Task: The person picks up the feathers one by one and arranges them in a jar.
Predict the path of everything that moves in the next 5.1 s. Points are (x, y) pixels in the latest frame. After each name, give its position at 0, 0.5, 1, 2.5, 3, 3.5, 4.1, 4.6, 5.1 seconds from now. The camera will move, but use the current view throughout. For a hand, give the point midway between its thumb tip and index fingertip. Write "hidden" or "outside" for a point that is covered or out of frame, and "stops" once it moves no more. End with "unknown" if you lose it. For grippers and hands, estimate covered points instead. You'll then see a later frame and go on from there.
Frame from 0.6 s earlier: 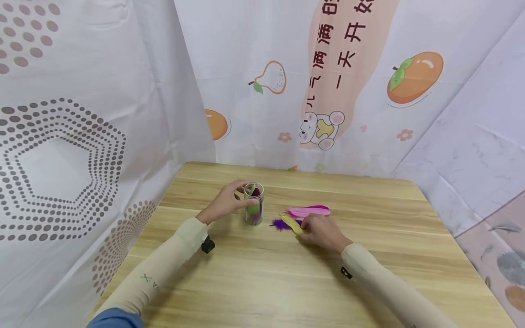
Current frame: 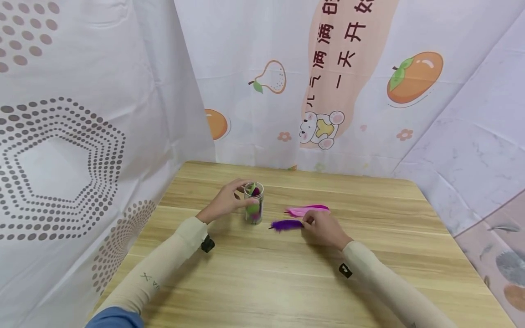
yellow feather: (294, 219) (296, 218) (295, 214) (295, 196) (291, 191) (288, 184) (279, 179) (270, 181) (262, 181)
right hand: (303, 227) (306, 222) (307, 215) (309, 198) (305, 192) (303, 185) (293, 179) (283, 180) (275, 179)

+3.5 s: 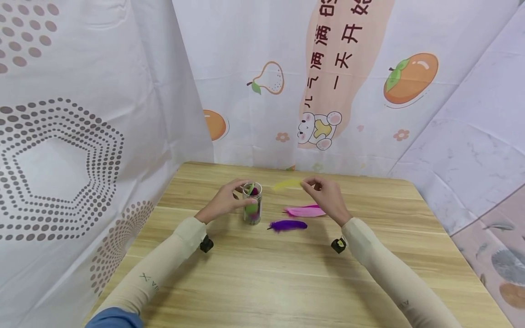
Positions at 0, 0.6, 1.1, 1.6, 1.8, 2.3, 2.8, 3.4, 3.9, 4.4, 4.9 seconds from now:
yellow feather: (286, 184) (277, 179) (268, 181) (260, 181) (258, 184) (253, 189) (248, 192) stops
right hand: (301, 185) (291, 179) (281, 180) (273, 179) (269, 181) (256, 187) (249, 190) (257, 193) (269, 189) (288, 209) (293, 223)

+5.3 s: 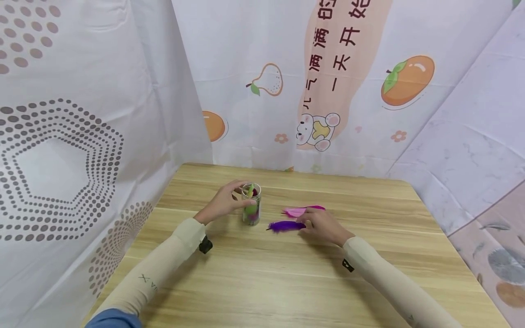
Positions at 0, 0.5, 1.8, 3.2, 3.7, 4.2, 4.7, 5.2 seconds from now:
purple feather: (286, 226) (287, 227) (288, 225) (290, 202) (289, 196) (285, 188) (279, 184) (266, 188)
right hand: (297, 228) (298, 231) (301, 229) (303, 207) (302, 201) (300, 195) (294, 191) (280, 192)

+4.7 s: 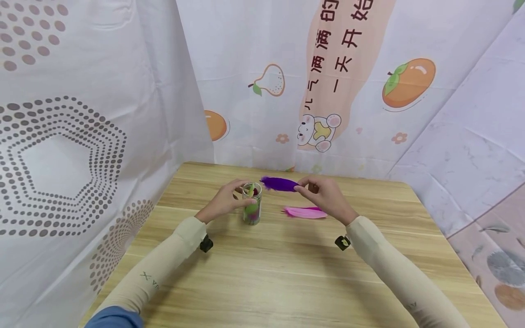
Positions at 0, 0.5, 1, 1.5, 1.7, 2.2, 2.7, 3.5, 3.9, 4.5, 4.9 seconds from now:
purple feather: (280, 184) (267, 188) (260, 189) (252, 189) (251, 189) (250, 189) (248, 194) (248, 193) hidden hidden hidden
right hand: (294, 191) (281, 192) (271, 192) (257, 188) (254, 184) (253, 185) (241, 188) (244, 188) (259, 185) (293, 197) (308, 204)

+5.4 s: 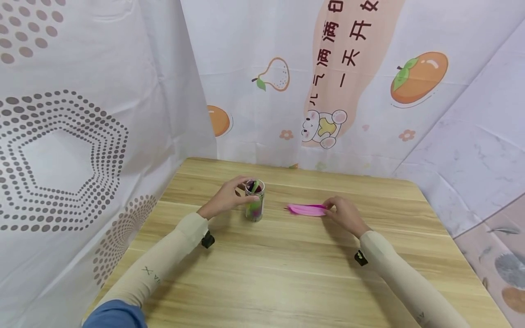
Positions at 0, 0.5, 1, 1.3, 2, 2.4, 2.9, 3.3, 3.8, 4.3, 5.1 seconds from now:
light pink feather: (308, 210) (308, 211) (306, 209) (307, 209) (309, 207) (310, 203) (307, 198) (304, 192) (302, 185) (299, 179) (285, 167)
magenta feather: (312, 206) (312, 206) (312, 206) (312, 206) (308, 208) (304, 207) (298, 207) stops
right hand: (323, 211) (323, 215) (323, 217) (325, 213) (325, 209) (327, 202) (325, 197) (323, 191) (322, 185) (319, 179) (304, 167)

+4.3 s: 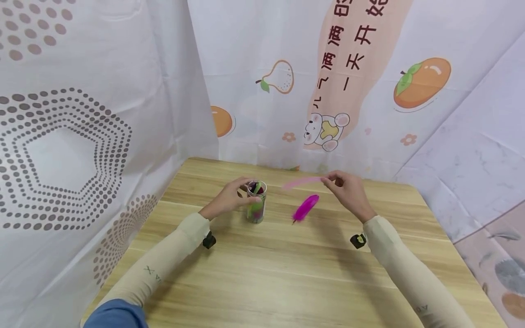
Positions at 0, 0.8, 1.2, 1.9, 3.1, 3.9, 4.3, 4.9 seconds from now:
light pink feather: (302, 181) (288, 169) (279, 170) (268, 175) (250, 186) (255, 187) stops
right hand: (322, 181) (308, 169) (298, 168) (282, 172) (251, 188) (275, 186) (291, 194) (308, 196)

